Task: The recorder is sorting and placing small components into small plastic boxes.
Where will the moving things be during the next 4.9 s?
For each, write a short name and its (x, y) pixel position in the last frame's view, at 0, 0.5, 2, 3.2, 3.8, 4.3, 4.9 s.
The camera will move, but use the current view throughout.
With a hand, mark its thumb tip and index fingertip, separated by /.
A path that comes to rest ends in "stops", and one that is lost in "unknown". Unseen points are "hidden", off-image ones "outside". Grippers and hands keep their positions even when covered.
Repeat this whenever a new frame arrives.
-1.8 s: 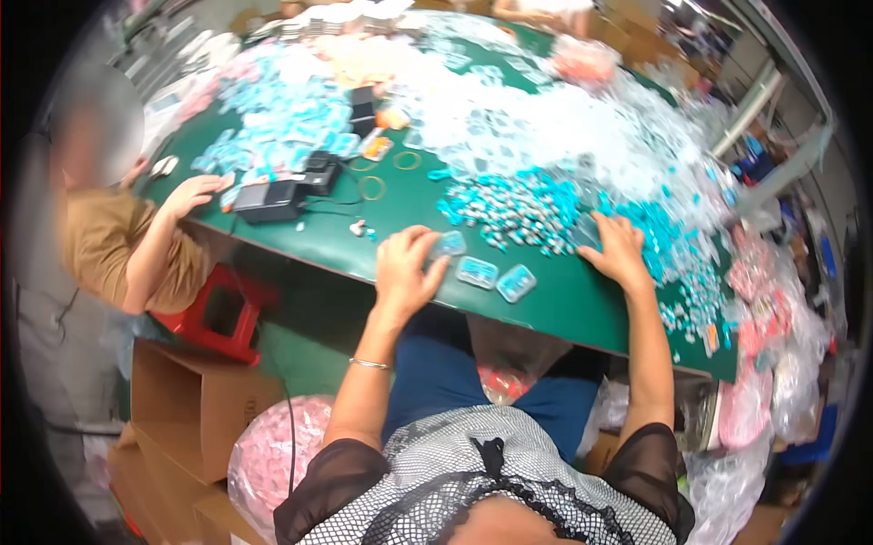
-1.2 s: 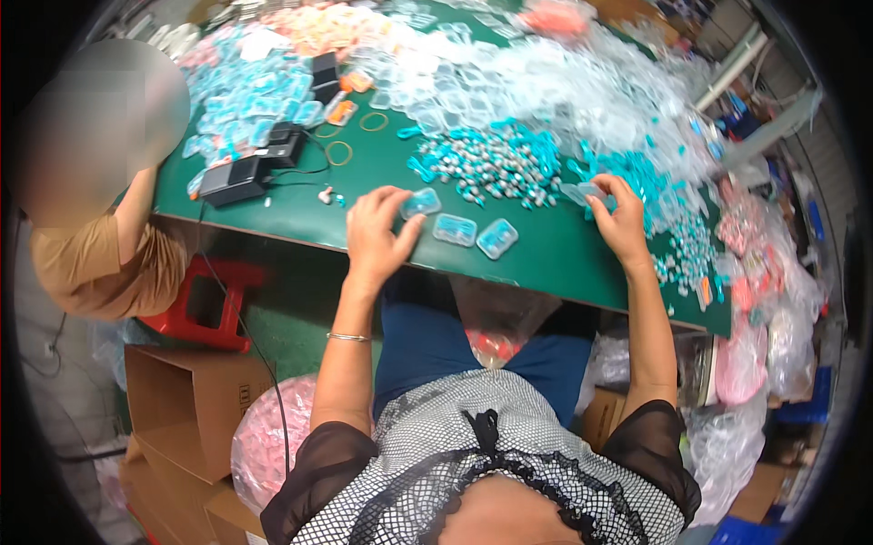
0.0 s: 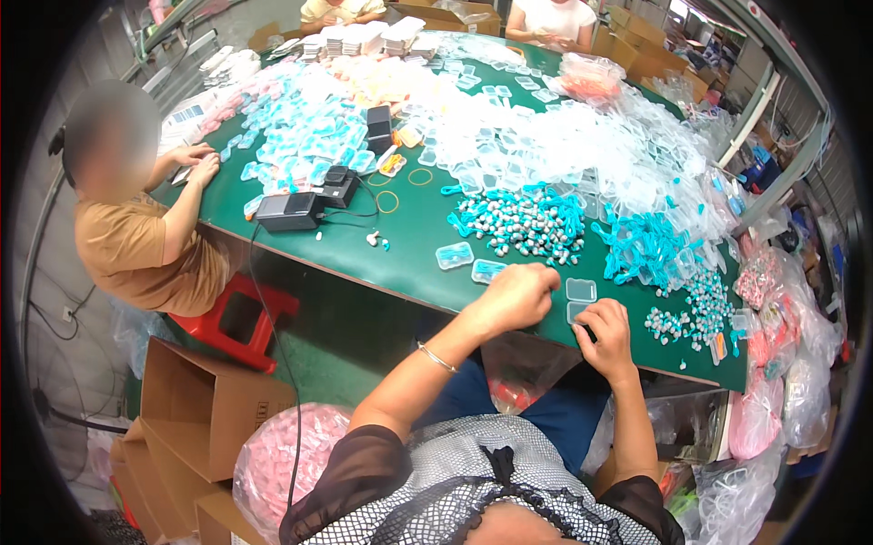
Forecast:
clear hinged plastic box: (580, 307) (580, 311) (585, 308) (585, 313) (581, 313) (448, 277) (449, 276)
coiled teal cord: hidden hidden (618, 273) (583, 313) hidden hidden hidden
left hand: (546, 293)/(551, 287) (547, 308)/(549, 305) (576, 320)/(576, 301) (572, 330)/(578, 297) (575, 318)/(570, 308) (439, 293)/(438, 274) (451, 270)/(437, 245)
right hand: (577, 327)/(582, 322) (617, 308)/(620, 300) (622, 286)/(621, 276) (595, 297)/(597, 284) (583, 322)/(585, 307) (563, 299)/(559, 286) (506, 156)/(508, 129)

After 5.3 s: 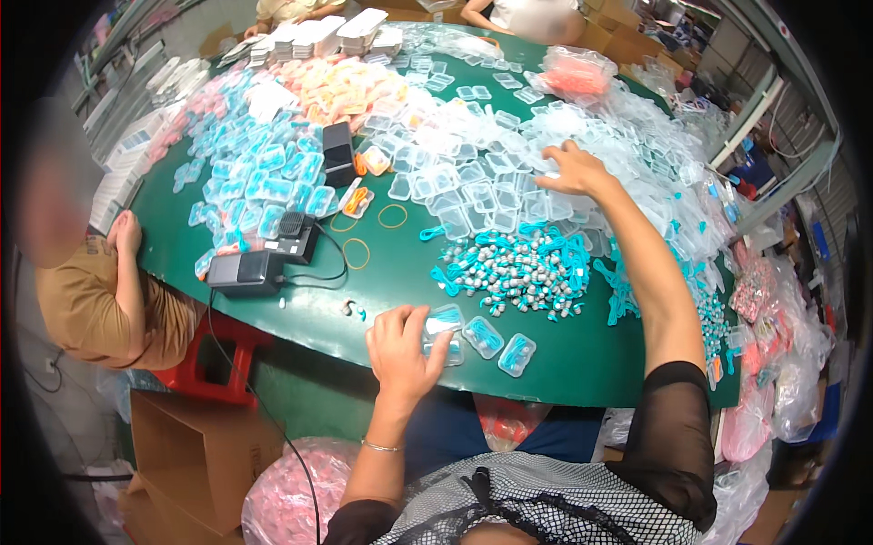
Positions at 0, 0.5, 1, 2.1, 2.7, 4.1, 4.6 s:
coiled teal cord: hidden hidden hidden hidden hidden (611, 311) (617, 333)
left hand: (449, 334)/(425, 309) (448, 324)/(426, 304) (449, 324)/(431, 302) (479, 293)/(478, 289) (550, 359)/(556, 354) (581, 381)/(588, 354) (580, 385)/(585, 357)
right hand: (539, 186)/(543, 156) (589, 220)/(594, 190) (612, 240)/(616, 214) (591, 378)/(594, 366) (650, 338)/(651, 339) (614, 324)/(616, 314) (624, 345)/(625, 332)

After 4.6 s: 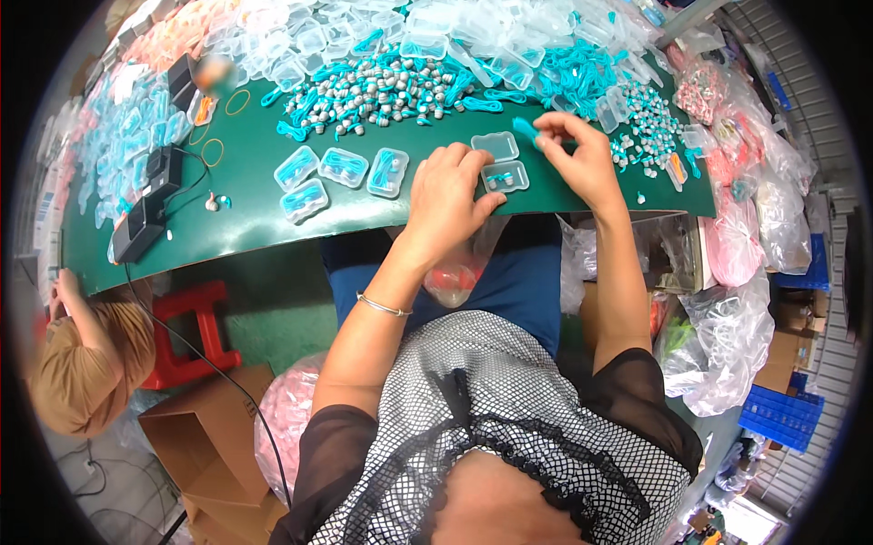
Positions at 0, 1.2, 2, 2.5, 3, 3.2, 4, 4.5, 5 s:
clear hinged plastic box: (503, 173) (506, 175) (413, 187) stops
clear hinged plastic box: hidden hidden (516, 84) (510, 179) stops
coiled teal cord: (525, 129) (505, 174) hidden hidden hidden hidden hidden hidden hidden
coiled teal cord: hidden hidden hidden hidden hidden hidden (475, 104) (517, 165) (511, 176)
teal and grey earplug: hidden hidden hidden hidden hidden (538, 172) (518, 187) stops
left hand: (497, 199)/(489, 162) (497, 190)/(491, 161) (412, 195)/(403, 177) (413, 121)/(405, 118) (454, 146)/(452, 137) (486, 166)/(484, 156) (504, 203)/(494, 175) (500, 207)/(495, 169) (501, 206)/(494, 168)
right hand: (539, 142)/(536, 126) (512, 192)/(512, 165) (522, 78)/(525, 68) (561, 149)/(563, 139) (574, 151)/(573, 148) (543, 176)/(545, 170) (488, 110)/(490, 100) (541, 172)/(539, 163) (528, 160)/(519, 148)

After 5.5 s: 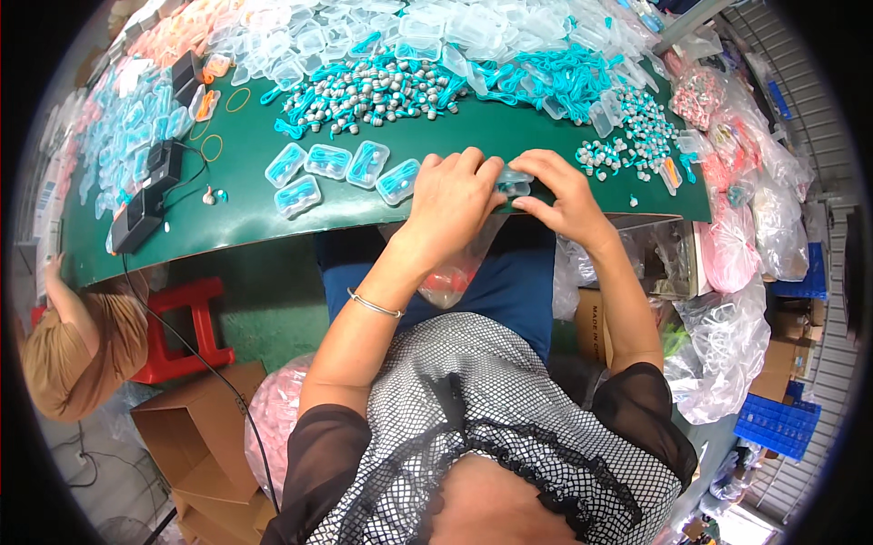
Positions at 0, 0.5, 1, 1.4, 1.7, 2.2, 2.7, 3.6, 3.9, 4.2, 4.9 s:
clear plastic box with teal parts: (285, 163) (285, 163) (285, 163) (285, 163) (285, 163) (303, 162) (287, 160) hidden hidden hidden hidden
clear plastic box with teal parts: (327, 161) (327, 161) (327, 161) (327, 161) (327, 161) (327, 161) (322, 158) (261, 134) (209, 118) (157, 103) hidden
clear hinged plastic box: (297, 196) (297, 196) (297, 196) (297, 196) (297, 196) (316, 186) (311, 161) hidden hidden hidden hidden
clear hinged plastic box: (398, 181) (398, 181) (398, 181) (398, 181) (398, 181) (346, 181) (330, 161) (245, 125) (202, 120) (160, 108) hidden
clear hinged plastic box: (513, 181) (488, 174) (399, 185) (396, 189) (396, 189) (390, 193) (381, 165) (323, 131) (264, 115) (195, 102) hidden
clear hinged plastic box: hidden hidden (493, 119) (497, 165) (496, 167) (499, 165) (499, 165) hidden hidden hidden hidden
left hand: (497, 198)/(498, 163) (479, 193)/(467, 178) (384, 183)/(374, 156) (371, 180)/(356, 155) (379, 179)/(370, 143) (328, 179)/(299, 142) (318, 175)/(297, 144) (130, 119)/(128, 122) (101, 121)/(97, 140) (191, 162)/(188, 153) (232, 174)/(220, 164)
right hand: (517, 193)/(515, 170) (495, 175)/(486, 155) (499, 140)/(508, 131) (487, 179)/(499, 165) (494, 167)/(498, 152) (370, 205)/(347, 162) (362, 162)/(357, 137) (290, 124)/(301, 108) (224, 100)/(234, 96) (160, 89)/(167, 91) (136, 57)/(144, 59)

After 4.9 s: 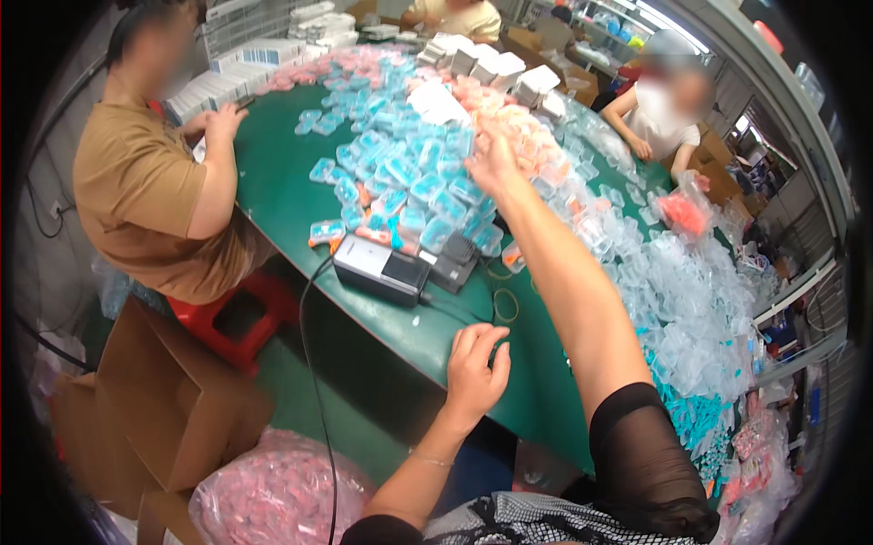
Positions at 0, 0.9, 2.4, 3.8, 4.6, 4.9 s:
clear hinged plastic box: hidden hidden (643, 456) (611, 450) stops
teal and grey earplug: hidden hidden hidden (583, 418) (608, 447) (616, 457)
teal and grey earplug: hidden hidden hidden (668, 456) (622, 462) (622, 462)
left hand: (504, 347)/(504, 331) (490, 343)/(492, 327) (562, 375)/(568, 358) (578, 413)/(584, 409) (613, 457)/(616, 450) (610, 462)/(620, 444)
right hand: (479, 115)/(469, 118) (588, 364)/(582, 355) (624, 469)/(629, 463) (667, 459)/(671, 458) (624, 466)/(627, 463) (640, 454)/(642, 448)

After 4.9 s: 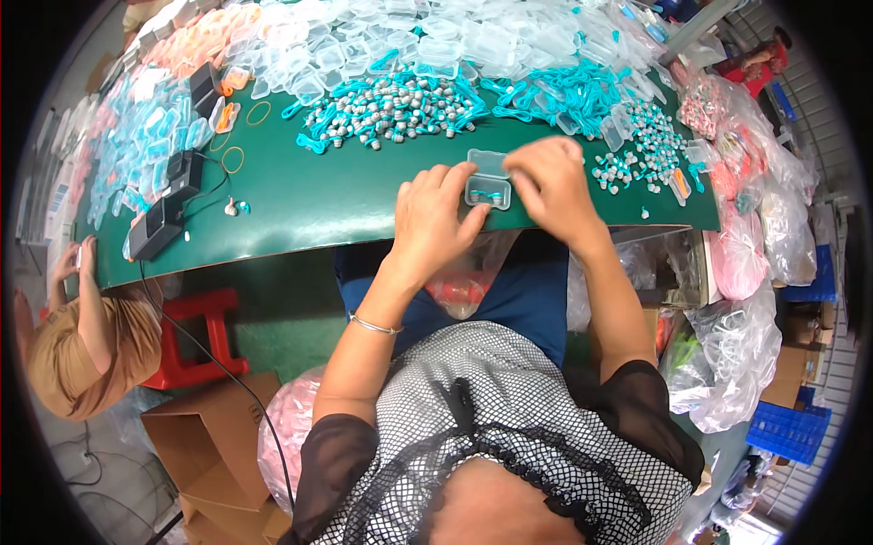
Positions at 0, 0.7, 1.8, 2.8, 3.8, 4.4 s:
clear hinged plastic box: (487, 188) (484, 189) (493, 189) (375, 174) (389, 181) (389, 181)
clear hinged plastic box: hidden hidden hidden (483, 102) (496, 174) (496, 179)
left hand: (478, 205)/(472, 177) (479, 216)/(469, 178) (483, 204)/(478, 175) (384, 181)/(373, 166) (376, 142)/(380, 139) (429, 174)/(437, 169)
right hand: (513, 175)/(508, 167) (501, 191)/(499, 179) (509, 207)/(502, 179) (506, 126)/(508, 120) (511, 197)/(511, 188) (580, 157)/(583, 149)

